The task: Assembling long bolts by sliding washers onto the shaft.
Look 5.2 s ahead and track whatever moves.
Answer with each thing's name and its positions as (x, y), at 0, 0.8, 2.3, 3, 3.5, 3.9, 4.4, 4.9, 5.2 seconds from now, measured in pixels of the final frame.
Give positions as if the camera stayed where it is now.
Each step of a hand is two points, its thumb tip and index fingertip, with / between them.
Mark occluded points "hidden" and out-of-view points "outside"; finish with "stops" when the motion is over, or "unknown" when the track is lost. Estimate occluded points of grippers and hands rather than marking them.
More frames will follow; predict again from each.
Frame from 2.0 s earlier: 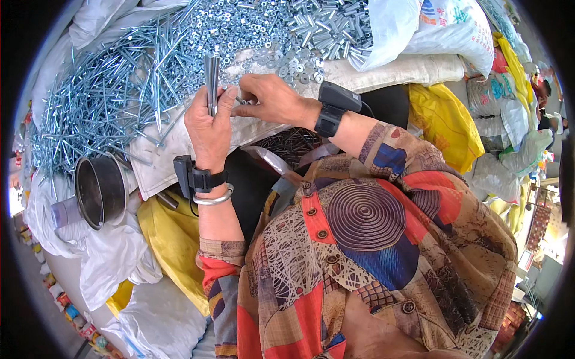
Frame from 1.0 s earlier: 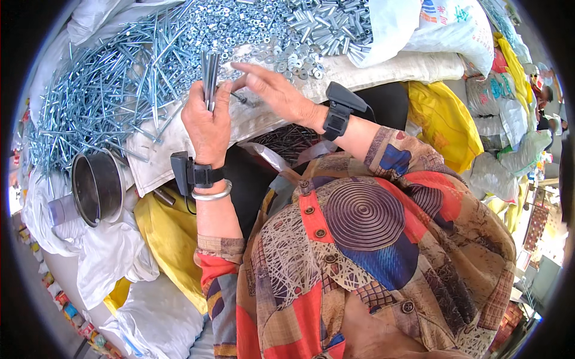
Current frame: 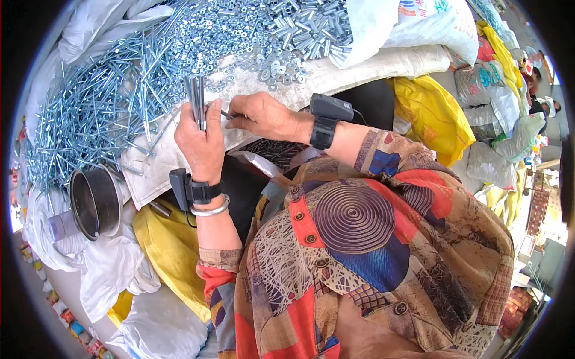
bunch of long steel bolts: (197, 101) (243, 140) (216, 142) (192, 154) (192, 153) (198, 152) (206, 148) stops
long steel bolt: hidden hidden (244, 134) (212, 147) (214, 144) (219, 141) (233, 130) stops
small steel nut: hidden hidden hidden hidden hidden hidden (235, 104) (232, 115) (233, 133)
left hand: (219, 99)/(205, 110) (246, 138)/(250, 138) (228, 140)/(235, 148) (197, 152)/(208, 158) (199, 152)/(209, 159) (210, 149)/(212, 154) (231, 144)/(225, 154) (223, 141)/(226, 149) (222, 143)/(228, 151)
right hand: (232, 124)/(235, 114) (308, 54)/(317, 47) (267, 86)/(261, 86) (265, 73)/(266, 69) (239, 73)/(235, 68) (236, 77)/(231, 71) (240, 109)/(236, 103) (235, 101)/(233, 95) (222, 60)/(219, 57)

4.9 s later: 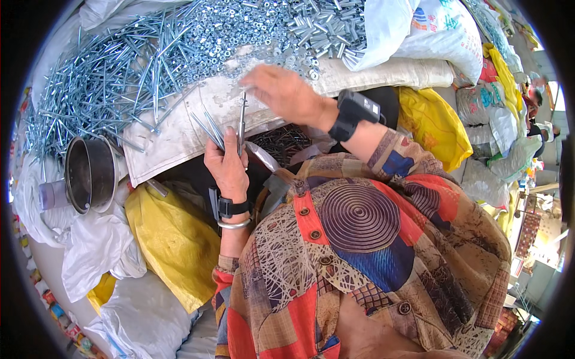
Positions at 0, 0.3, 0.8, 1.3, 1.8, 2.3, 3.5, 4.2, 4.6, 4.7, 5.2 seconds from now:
bunch of long steel bolts: (213, 132) (215, 132) (215, 127) (217, 127) (218, 129) (221, 127) (210, 74) (209, 74) (205, 74) (201, 74) (215, 75)
long steel bolt: (242, 122) (243, 122) (243, 114) (248, 112) (249, 114) (251, 122) (236, 89) (234, 92) (230, 90) (228, 91) (236, 92)
small steel nut: (244, 103) (243, 121) (242, 120) (247, 120) (247, 122) (252, 118) hidden hidden hidden hidden hidden
small steel nut: hidden hidden hidden (250, 85) (252, 87) (257, 93) hidden (241, 96) stops
left hand: (232, 129)/(234, 137) (230, 130)/(235, 139) (239, 127)/(235, 138) (245, 128)/(239, 136) (244, 131)/(240, 134) (239, 126)/(242, 133) (227, 82)/(226, 78) (228, 79)/(220, 81) (225, 78)/(212, 85) (223, 79)/(211, 87) (232, 79)/(217, 90)
right hand: (251, 89)/(249, 84) (240, 50)/(237, 47) (242, 75)/(234, 66) (256, 90)/(251, 74) (260, 91)/(257, 77) (253, 97)/(250, 91) (225, 101)/(231, 89) (236, 106)/(237, 84) (238, 108)/(236, 86) (238, 101)/(239, 85) (246, 76)/(238, 84)

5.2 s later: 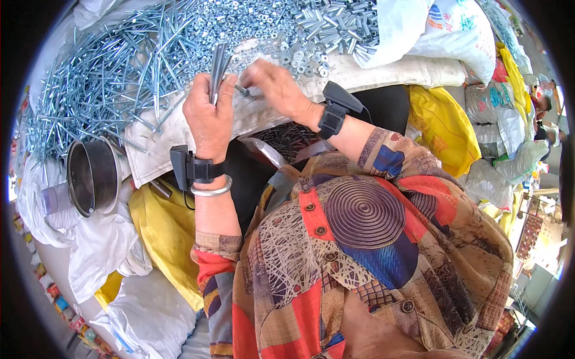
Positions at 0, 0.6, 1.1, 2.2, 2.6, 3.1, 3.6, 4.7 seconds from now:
bunch of long steel bolts: (217, 72) (217, 72) (192, 87) (269, 115) (255, 120) (257, 121) (254, 122) (205, 129)
long steel bolt: (240, 89) (243, 89) (256, 124) (284, 119) (275, 108) (275, 111) (273, 109) hidden
small steel nut: (245, 92) (248, 92) (256, 124) hidden hidden hidden hidden hidden
left hand: (236, 76)/(220, 87) (234, 75)/(219, 86) (218, 89)/(227, 91) (281, 125)/(288, 132) (270, 130)/(276, 133) (270, 131)/(275, 131) (269, 129)/(274, 132) (218, 133)/(236, 118)
right hand: (250, 72)/(242, 79) (258, 67)/(249, 76) (253, 108)/(249, 128) (279, 107)/(289, 117) (309, 63)/(307, 59) (320, 51)/(319, 50) (316, 56)/(311, 60) (271, 58)/(264, 55)

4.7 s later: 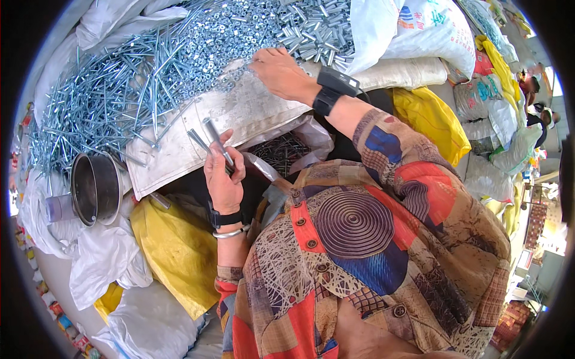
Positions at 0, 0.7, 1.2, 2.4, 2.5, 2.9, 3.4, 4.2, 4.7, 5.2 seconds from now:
bunch of long steel bolts: (201, 143) (189, 148) (191, 149) (204, 144) (205, 143) (206, 143) (209, 142) (224, 139) (217, 141) (212, 143)
long steel bolt: (218, 144) (205, 140) (206, 140) (220, 131) (222, 130) (222, 130) (226, 128) (238, 123) (234, 124) (229, 127)
small steel nut: hidden hidden hidden hidden hidden hidden hidden (241, 103) (233, 136) (229, 135)
left hand: (214, 146)/(230, 132) (200, 149)/(215, 141) (203, 150)/(217, 142) (218, 144)/(227, 140) (218, 144)/(228, 140) (220, 144)/(229, 141) (224, 144)/(231, 141) (237, 141)/(240, 146) (232, 142)/(235, 141) (227, 144)/(229, 141)
right hand: (261, 75)/(254, 72) (252, 86)/(252, 86) (245, 86)/(243, 85) (250, 94)/(247, 87) (249, 94)/(246, 86) (251, 94)/(249, 87) (250, 93)/(246, 87) (242, 106)/(241, 103) (240, 104)/(232, 100) (234, 82)/(226, 79)

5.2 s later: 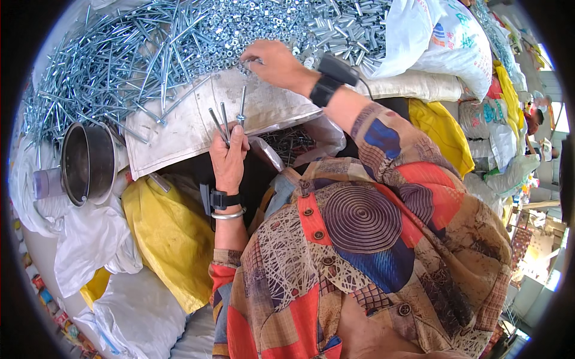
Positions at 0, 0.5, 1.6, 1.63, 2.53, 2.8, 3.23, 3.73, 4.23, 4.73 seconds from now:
bunch of long steel bolts: (221, 124) (229, 126) (238, 88) (236, 88) (235, 69) (233, 70) (229, 72) (221, 93) (227, 120) (253, 115)
long steel bolt: (242, 109) (250, 111) (259, 93) (258, 93) (251, 91) (250, 92) (252, 92) (254, 121) hidden hidden
left hand: (237, 127)/(239, 123) (244, 128)/(243, 133) (260, 87)/(254, 81) (261, 87)/(254, 84) (254, 71)/(238, 85) (253, 72)/(237, 84) (250, 73)/(233, 86) (249, 95)/(240, 110) (237, 110)/(246, 109) (261, 135)/(267, 133)
right hand: (252, 63)/(245, 58) (260, 90)/(254, 80) (255, 105)/(259, 93) (255, 105)/(259, 92) (267, 67)/(255, 57) (268, 66)/(253, 60) (270, 65)/(255, 57) (264, 131)/(265, 126) (318, 89)/(314, 86) (341, 54)/(339, 51)

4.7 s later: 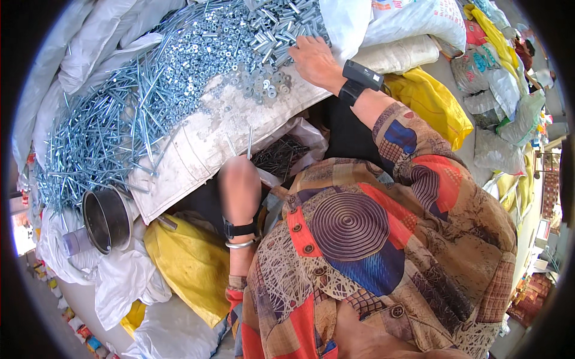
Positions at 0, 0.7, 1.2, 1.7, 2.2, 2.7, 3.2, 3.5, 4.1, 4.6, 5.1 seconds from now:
bunch of long steel bolts: (231, 145) (236, 153) (236, 157) (191, 161) (188, 161) (194, 160) (210, 157) (212, 158) (202, 154) (202, 158) (209, 159)
long steel bolt: (250, 143) (257, 144) (256, 150) (212, 162) (210, 163) (215, 162) (229, 144) (228, 141) (223, 146) (221, 150) (228, 145)
small steel nut: hidden hidden hidden hidden hidden hidden (229, 125) (228, 122) (223, 149) (221, 153) (228, 152)
left hand: (242, 161)/(249, 158) (249, 161)/(252, 166) (248, 163)/(251, 168) (200, 168)/(211, 169) (198, 170)/(209, 170) (204, 168)/(213, 170) (225, 160)/(226, 172) (227, 157)/(226, 171) (214, 159)/(224, 166) (215, 162)/(223, 168) (225, 158)/(229, 172)
right hand: (297, 58)/(296, 56) (260, 121)/(262, 125) (259, 134)/(262, 135) (277, 109)/(272, 106) (250, 113)/(251, 109) (236, 101)/(233, 100) (233, 126)/(229, 122) (233, 126)/(228, 119) (210, 105)/(202, 104) (209, 110)/(208, 107) (228, 128)/(226, 121)

